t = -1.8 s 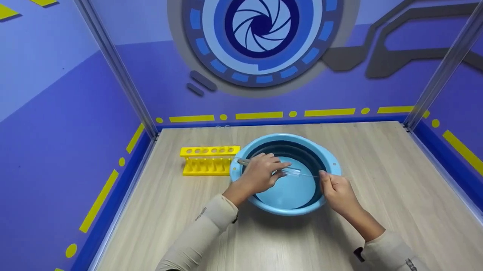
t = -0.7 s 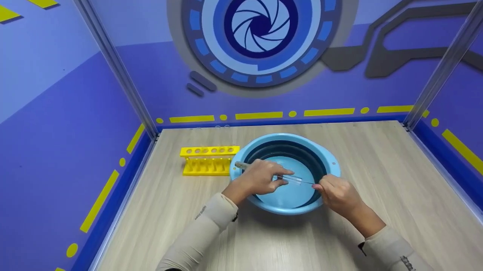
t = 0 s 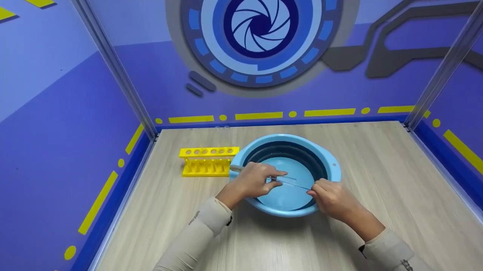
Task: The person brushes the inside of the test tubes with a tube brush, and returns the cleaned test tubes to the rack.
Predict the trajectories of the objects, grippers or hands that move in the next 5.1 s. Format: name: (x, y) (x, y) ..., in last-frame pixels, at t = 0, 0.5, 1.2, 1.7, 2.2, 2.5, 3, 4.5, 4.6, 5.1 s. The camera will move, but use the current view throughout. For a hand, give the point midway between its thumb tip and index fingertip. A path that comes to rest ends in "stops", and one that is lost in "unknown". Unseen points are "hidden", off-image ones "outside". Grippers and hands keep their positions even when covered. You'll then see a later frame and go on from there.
wire-handled tube brush: (273, 179) (275, 176) (269, 174) (264, 176) (264, 176) (268, 173) (269, 171) (265, 176) (266, 176) (271, 175)
clear glass test tube: (263, 175) (263, 173) (258, 170) (254, 172) (254, 175) (258, 171) (259, 170) (251, 173) (251, 173) (256, 170)
left hand: (289, 181) (289, 177) (284, 174) (279, 176) (280, 176) (281, 173) (283, 173) (273, 180) (274, 179) (279, 177)
right hand: (311, 196) (315, 193) (310, 192) (304, 193) (301, 187) (303, 185) (308, 180) (305, 187) (305, 187) (311, 195)

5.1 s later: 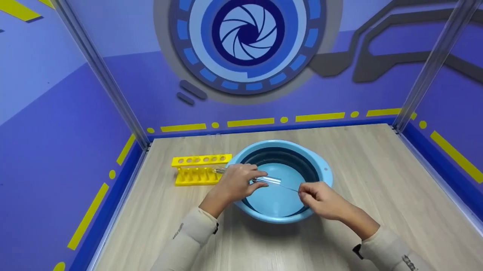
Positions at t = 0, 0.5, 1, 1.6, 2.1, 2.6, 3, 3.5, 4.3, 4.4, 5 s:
wire-handled tube brush: (263, 181) (266, 186) (274, 187) (285, 185) (291, 184) (294, 183) (295, 182) (298, 183) (304, 180) (304, 180) (300, 181)
clear glass test tube: (248, 176) (240, 178) (238, 180) (238, 177) (238, 175) (239, 174) (237, 173) (237, 173) (235, 169) (235, 168) (231, 172)
left hand: (271, 182) (263, 186) (260, 185) (260, 182) (258, 181) (259, 179) (257, 176) (255, 177) (253, 171) (253, 170) (250, 175)
right hand: (303, 200) (307, 202) (314, 201) (326, 199) (332, 200) (338, 198) (339, 196) (343, 197) (348, 195) (349, 194) (341, 193)

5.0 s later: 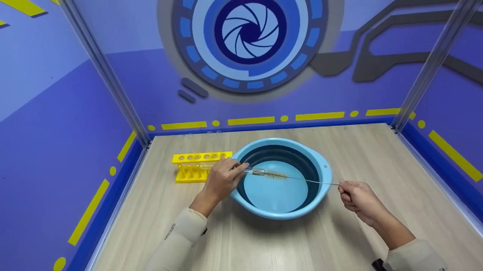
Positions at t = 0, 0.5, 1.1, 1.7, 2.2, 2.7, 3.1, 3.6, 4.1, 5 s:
wire-handled tube brush: (300, 178) (296, 177) (287, 177) (269, 175) (265, 176) (263, 177) (260, 182) (260, 180) (262, 176) (266, 182)
clear glass test tube: (232, 169) (231, 171) (236, 173) (245, 172) (251, 173) (252, 173) (249, 178) (249, 177) (250, 171) (243, 178)
left hand: (251, 171) (252, 174) (257, 177) (267, 174) (271, 176) (274, 176) (271, 184) (271, 183) (271, 177) (264, 183)
right hand: (341, 190) (337, 185) (328, 182) (309, 181) (302, 184) (299, 189) (297, 194) (298, 191) (302, 195) (306, 194)

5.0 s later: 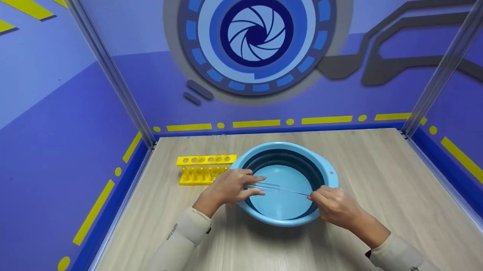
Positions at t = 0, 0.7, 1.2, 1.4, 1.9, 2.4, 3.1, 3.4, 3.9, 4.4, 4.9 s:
wire-handled tube brush: (270, 188) (281, 192) (304, 182) (304, 184) (295, 187) (288, 177) stops
clear glass test tube: (247, 183) (231, 187) (203, 183) (202, 183) (206, 182) (199, 173) (192, 163) (194, 163) (198, 161) (200, 152) (198, 145)
left hand: (268, 189) (250, 191) (226, 187) (224, 186) (225, 182) (216, 175) (204, 157) (210, 157) (215, 155) (216, 144) (209, 138)
right hand: (311, 201) (324, 204) (346, 203) (343, 200) (325, 191) (317, 178) stops

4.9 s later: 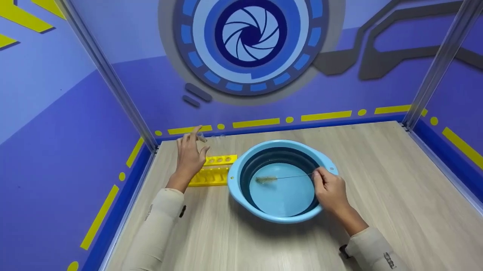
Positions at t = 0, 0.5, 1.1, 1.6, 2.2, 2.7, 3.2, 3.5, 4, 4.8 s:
clear glass test tube: (198, 146) (200, 147) (204, 153) (205, 157) hidden hidden hidden hidden hidden (206, 158)
clear glass test tube: (216, 157) (216, 157) (216, 157) (216, 157) (216, 157) (216, 157) (216, 154) (214, 148) (208, 145) (204, 167)
left hand: (209, 139) (212, 142) (212, 144) (215, 143) (218, 144) (220, 146) (221, 140) (219, 135) (215, 133) (218, 156)

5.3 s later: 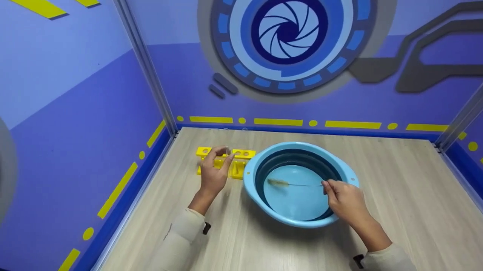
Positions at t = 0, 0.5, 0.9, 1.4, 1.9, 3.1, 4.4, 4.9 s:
wire-handled tube brush: (298, 185) (305, 182) (325, 167) (330, 167) (330, 168) (317, 169) (292, 169) (283, 167)
clear glass test tube: (220, 163) (231, 163) (244, 162) (250, 161) (251, 160) (252, 159) (258, 160) (266, 163)
left hand: (234, 155) (246, 157) (263, 161) (273, 161) (276, 162) (277, 165) (284, 168) (292, 170)
right hand: (326, 192) (337, 191) (366, 181) (379, 182) (378, 182) (364, 180) (335, 182) (326, 183)

